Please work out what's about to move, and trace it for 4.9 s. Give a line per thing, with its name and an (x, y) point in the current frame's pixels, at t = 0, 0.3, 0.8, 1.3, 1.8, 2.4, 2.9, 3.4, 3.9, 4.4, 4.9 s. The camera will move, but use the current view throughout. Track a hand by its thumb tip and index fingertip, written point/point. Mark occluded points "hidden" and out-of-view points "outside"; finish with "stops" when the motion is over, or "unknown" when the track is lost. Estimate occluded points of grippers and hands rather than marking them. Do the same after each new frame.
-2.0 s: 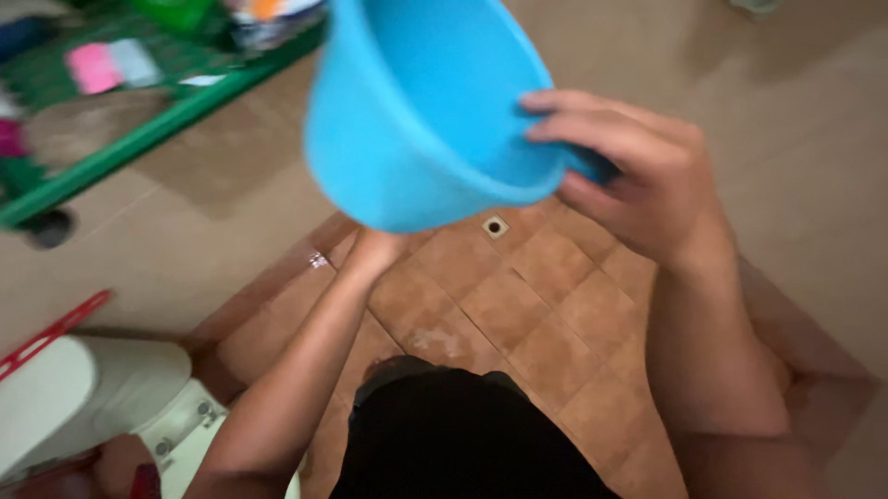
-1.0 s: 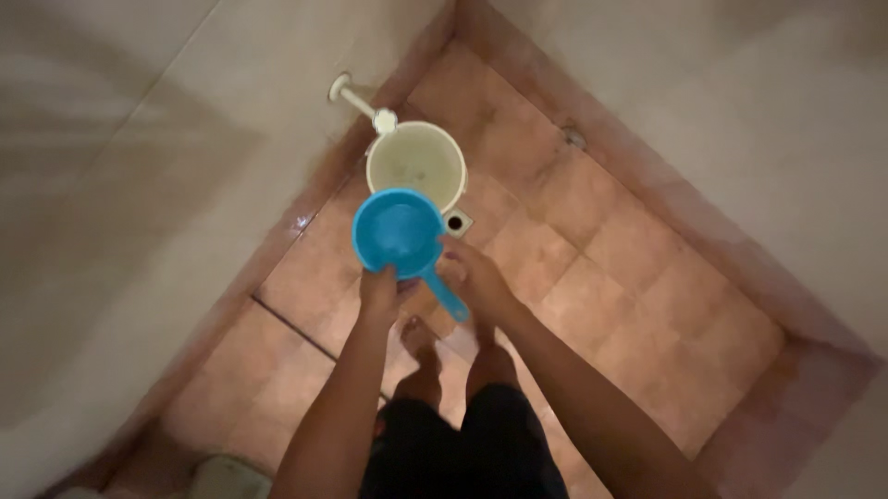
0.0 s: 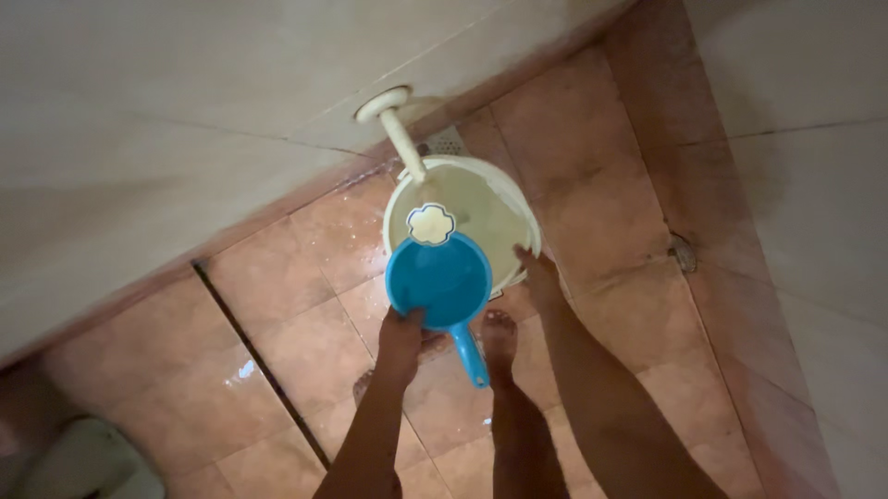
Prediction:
blue plastic water dipper: (438, 280) (425, 276) (434, 306) (440, 300) (340, 363) (209, 486) outside outside outside outside outside
cream plastic bucket: (462, 229) (442, 207) (464, 231) (459, 230) (343, 416) outside outside outside outside outside outside
left hand: (418, 307)/(420, 297) (410, 304)/(410, 295) (424, 334)/(421, 323) (433, 329)/(435, 322) (340, 397)/(342, 385) outside outside outside outside outside outside
right hand: (520, 243)/(518, 250) (472, 213)/(481, 211) (475, 263)/(482, 262) (476, 270)/(483, 270) (406, 322)/(414, 318) (251, 442)/(268, 432) (67, 492)/(91, 479) outside outside outside outside

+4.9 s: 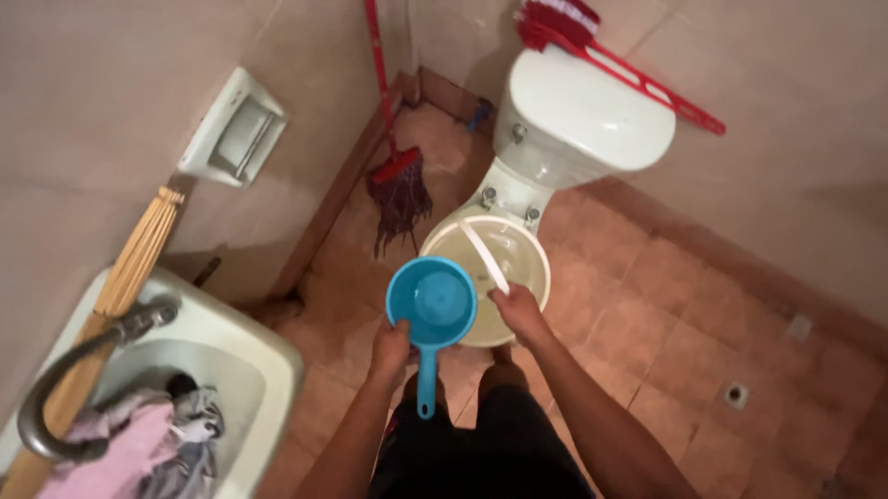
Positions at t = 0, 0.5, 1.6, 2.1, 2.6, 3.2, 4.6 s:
blue plastic water dipper: (431, 302) (437, 290) (530, 309) (513, 264) (506, 271) outside (767, 483)
left hand: (405, 320)/(411, 312) (406, 304)/(411, 300) (463, 321)/(447, 293) (383, 296)/(379, 275) (435, 271)/(432, 253) (624, 378)/(625, 357) (706, 341)/(708, 339)
right hand: (491, 291)/(490, 294) (544, 275)/(553, 261) (538, 364)/(547, 341) (509, 297)/(499, 310) (506, 315)/(501, 310) outside outside

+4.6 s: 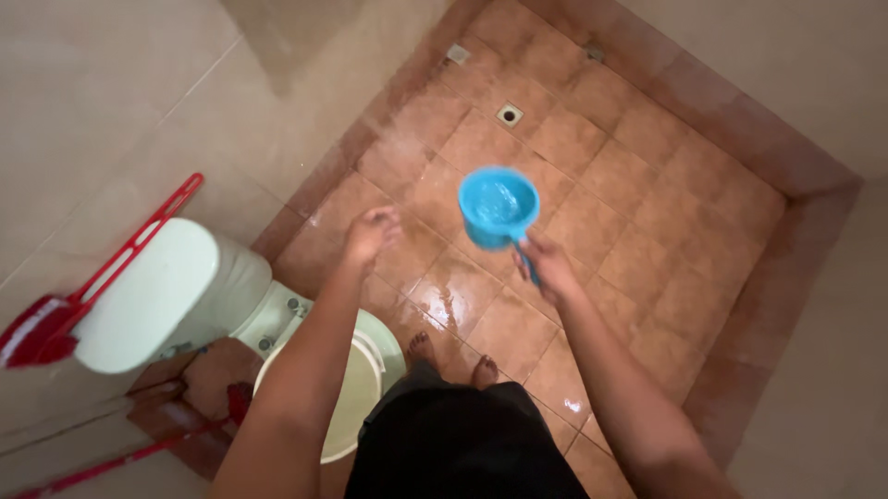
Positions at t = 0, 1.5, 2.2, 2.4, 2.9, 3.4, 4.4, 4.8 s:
blue plastic water dipper: (498, 207) (579, 254) (570, 195) (592, 104) (482, 189) (351, 343) (333, 371) (454, 316)
left hand: (391, 218)/(394, 211) (405, 219)/(411, 215) (437, 200)/(440, 202) (438, 196)/(442, 195) (387, 294)/(389, 290) (335, 399)/(333, 395) (323, 424)/(321, 413) (399, 303)/(407, 298)
right hand: (521, 240)/(514, 247) (609, 285)/(598, 296) (590, 193)/(587, 197) (610, 118)/(606, 121) (505, 225)/(500, 218) (398, 354)/(380, 347) (379, 383)/(377, 376) (497, 363)/(488, 355)

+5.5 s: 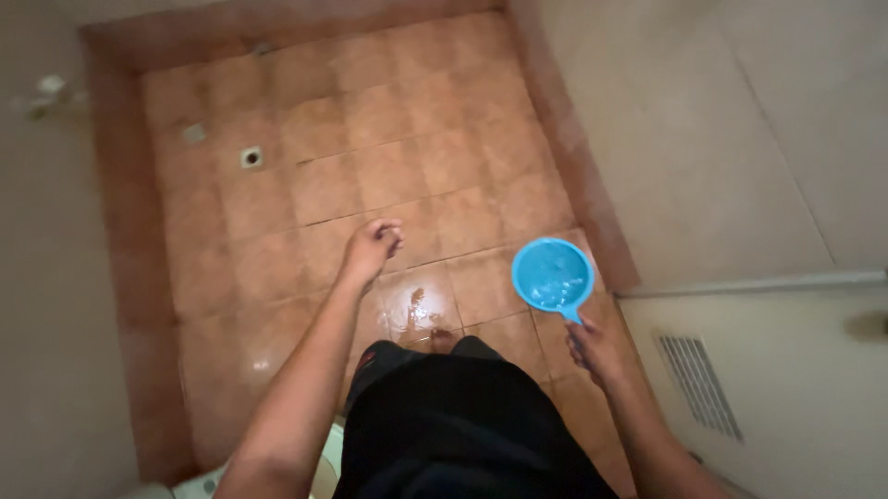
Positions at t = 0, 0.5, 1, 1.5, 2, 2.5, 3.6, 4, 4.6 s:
blue plastic water dipper: (552, 274) (582, 225) (602, 122) (620, 231) (555, 37) (559, 85) outside (375, 138) (247, 358)
left hand: (397, 230)/(400, 224) (445, 157)/(441, 165) (459, 95)/(456, 105) (458, 119)/(459, 118) (447, 85)/(449, 81) (435, 87)/(434, 103) (364, 188)/(368, 192) (333, 275)/(337, 276) (304, 412)/(309, 406)
right hand: (569, 323)/(566, 327) (586, 240)/(586, 249) (615, 160)/(609, 168) (627, 230)/(623, 236) (568, 64)/(569, 75) (589, 108)/(581, 117) (461, 37)/(453, 23) (408, 151)/(407, 153) (313, 338)/(309, 338)

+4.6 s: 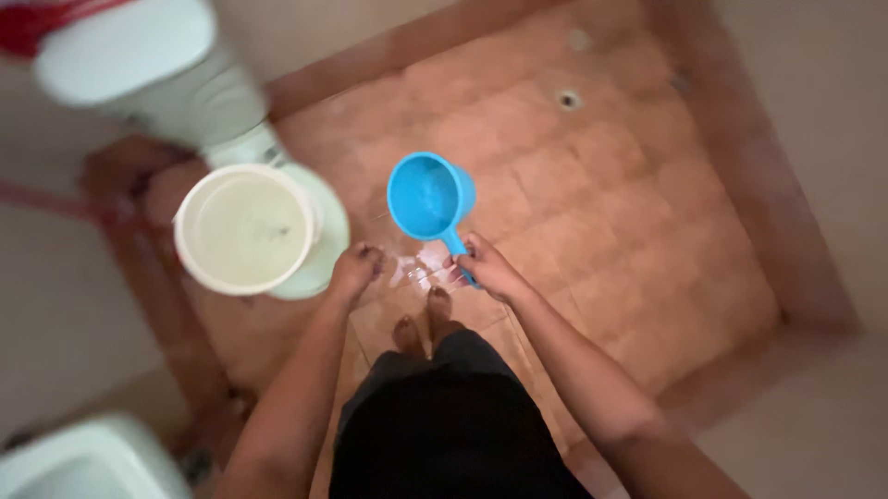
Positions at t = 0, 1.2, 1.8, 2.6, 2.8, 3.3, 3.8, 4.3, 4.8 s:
blue plastic water dipper: (429, 195) (265, 234) outside (285, 201) (201, 188) (187, 167) (430, 221) (115, 197) (248, 198)
left hand: (377, 252)/(381, 253) (232, 293)/(234, 291) (21, 152)/(17, 159) (176, 226)/(178, 222) (164, 207)/(168, 205) (100, 169)/(116, 175) (182, 228)/(189, 243) (94, 218)/(92, 228) (110, 338)/(123, 339)
right hand: (460, 255)/(456, 248) (285, 249)/(284, 236) (37, 181)/(52, 180) (303, 208)/(309, 216) (222, 201)/(227, 205) (243, 191)/(239, 192) (441, 237)/(444, 240) (179, 238)/(175, 210) (291, 211)/(278, 200)

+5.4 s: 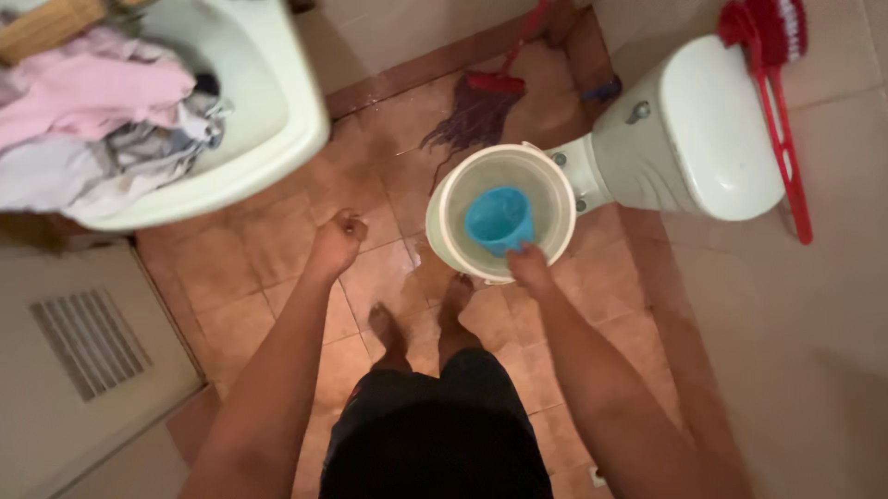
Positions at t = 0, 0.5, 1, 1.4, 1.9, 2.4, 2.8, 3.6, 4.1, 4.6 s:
blue plastic water dipper: (499, 220) (495, 146) (480, 185) (553, 315) (419, 240) (496, 244) (519, 223) (491, 238) (457, 328) (303, 241)
left hand: (361, 218)/(355, 210) (331, 266)/(329, 257) (302, 277)/(307, 270) (295, 277)/(303, 274) (286, 292)/(292, 297) (301, 318)/(304, 321) (340, 329)/(343, 319) (359, 356)/(360, 349) (352, 341)/(355, 334) (275, 353)/(274, 344)
right hand: (505, 248)/(513, 243) (512, 173)/(513, 181) (525, 232)/(523, 235) (584, 349)/(581, 355) (445, 266)/(446, 274) (528, 270)/(526, 266) (536, 251)/(542, 238) (522, 268)/(520, 266) (486, 342)/(493, 349) (327, 244)/(331, 249)

